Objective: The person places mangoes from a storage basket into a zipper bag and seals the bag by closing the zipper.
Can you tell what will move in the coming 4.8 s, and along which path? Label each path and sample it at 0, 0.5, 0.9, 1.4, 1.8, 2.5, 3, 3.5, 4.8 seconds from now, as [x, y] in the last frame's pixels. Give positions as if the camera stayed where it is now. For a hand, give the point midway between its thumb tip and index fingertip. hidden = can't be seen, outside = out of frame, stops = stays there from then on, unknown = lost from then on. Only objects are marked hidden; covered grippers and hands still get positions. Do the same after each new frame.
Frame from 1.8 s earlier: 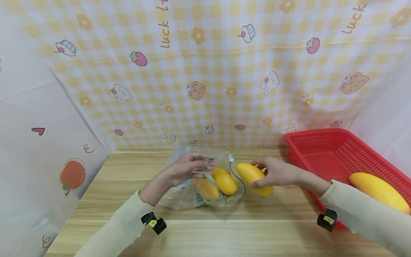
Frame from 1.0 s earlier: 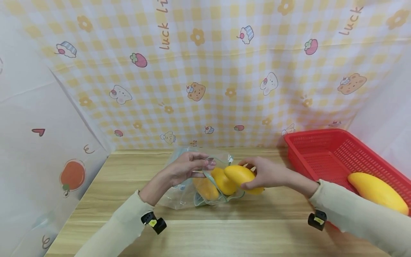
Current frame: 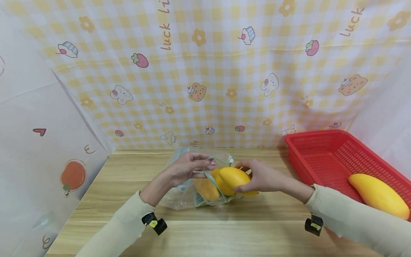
clear zipper bag: [202, 182] [203, 181] [203, 181] [204, 181] [205, 181] [205, 181] [206, 182] [205, 182] [210, 170]
small yellow mango: [238, 181] [235, 181] [229, 181] [223, 185] [223, 185] [223, 185] [223, 185] [223, 185] [215, 179]
small yellow mango: [221, 182] [221, 182] hidden hidden hidden hidden hidden hidden [210, 166]
left hand: [209, 162] [210, 161] [209, 158] [208, 155] [207, 155] [208, 158] [209, 158] [209, 159] [196, 146]
right hand: [233, 182] [231, 180] [228, 180] [233, 169] [243, 170] [240, 180] [238, 183] [237, 185] [237, 158]

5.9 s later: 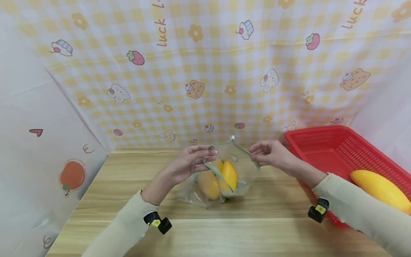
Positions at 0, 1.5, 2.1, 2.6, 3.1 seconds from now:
left hand: [209, 152] [219, 157] stops
right hand: [250, 157] [288, 156] [309, 160] [318, 165] [329, 167]

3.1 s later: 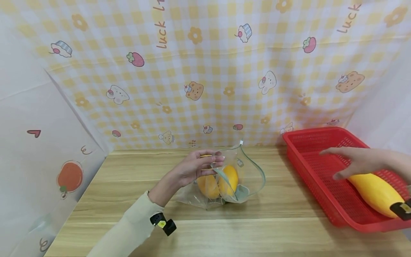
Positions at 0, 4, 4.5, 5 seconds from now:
large yellow mango: [376, 193] hidden [366, 181] [360, 176]

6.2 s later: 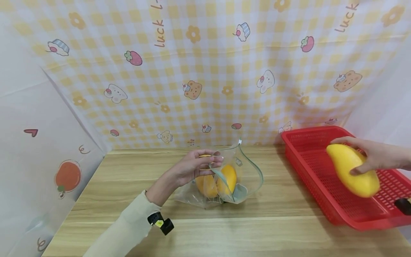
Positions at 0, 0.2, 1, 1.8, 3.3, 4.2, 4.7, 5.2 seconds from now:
large yellow mango: [353, 170] [351, 168] [345, 163] [334, 159] [309, 157] [294, 159] [284, 155] [272, 150]
right hand: [339, 159] [338, 157] [335, 150] [326, 145] [302, 146] [287, 147] [279, 143] [270, 140]

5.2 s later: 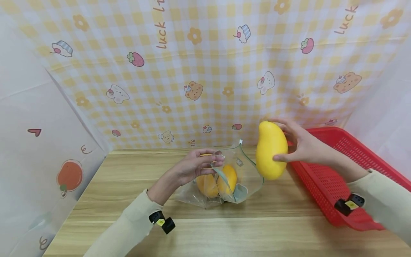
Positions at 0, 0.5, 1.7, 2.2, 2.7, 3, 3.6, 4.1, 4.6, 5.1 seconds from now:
clear zipper bag: [221, 178] [221, 178] [220, 177] [220, 177] [220, 173] [223, 166] [224, 168] [224, 170] [222, 171] [216, 172]
large yellow mango: [272, 151] [261, 152] [238, 173] [238, 173] [235, 168] [232, 164] [230, 171] [217, 172] [212, 169] [205, 170]
small yellow mango: [207, 163] [207, 163] hidden hidden hidden [208, 165] [209, 163] [206, 162] [201, 163] [187, 170]
left hand: [216, 158] [217, 157] [215, 152] [215, 152] [212, 148] [209, 141] [208, 127] [221, 124] [209, 131] [199, 134]
right hand: [270, 140] [260, 142] [256, 150] [255, 168] [259, 166] [255, 153] [246, 151] [243, 154] [253, 169] [260, 185]

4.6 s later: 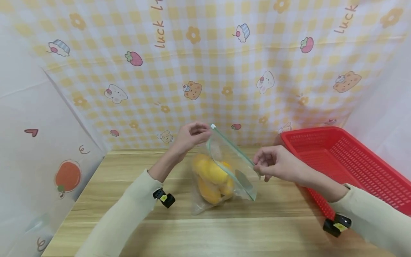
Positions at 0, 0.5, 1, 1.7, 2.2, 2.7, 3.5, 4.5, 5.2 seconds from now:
clear zipper bag: [221, 171] [215, 173] [209, 173] [213, 172] [222, 170] [224, 168] stops
small yellow mango: [226, 183] [222, 177] [219, 175] [219, 174] [229, 174] [238, 173] stops
large yellow mango: [211, 170] [204, 170] [198, 174] [198, 174] [210, 180] [218, 180] stops
orange-yellow mango: [209, 192] [209, 190] [209, 190] [211, 190] [224, 193] [234, 193] stops
small yellow mango: [200, 163] [186, 171] [177, 179] [177, 179] [188, 185] [197, 184] stops
left hand: [208, 131] [198, 134] [196, 134] [193, 140] [187, 140] [185, 141] [193, 138] [199, 138] [200, 138]
right hand: [253, 170] [259, 185] [250, 194] [270, 168] [275, 140] [274, 127] [248, 126] [215, 132] [204, 133]

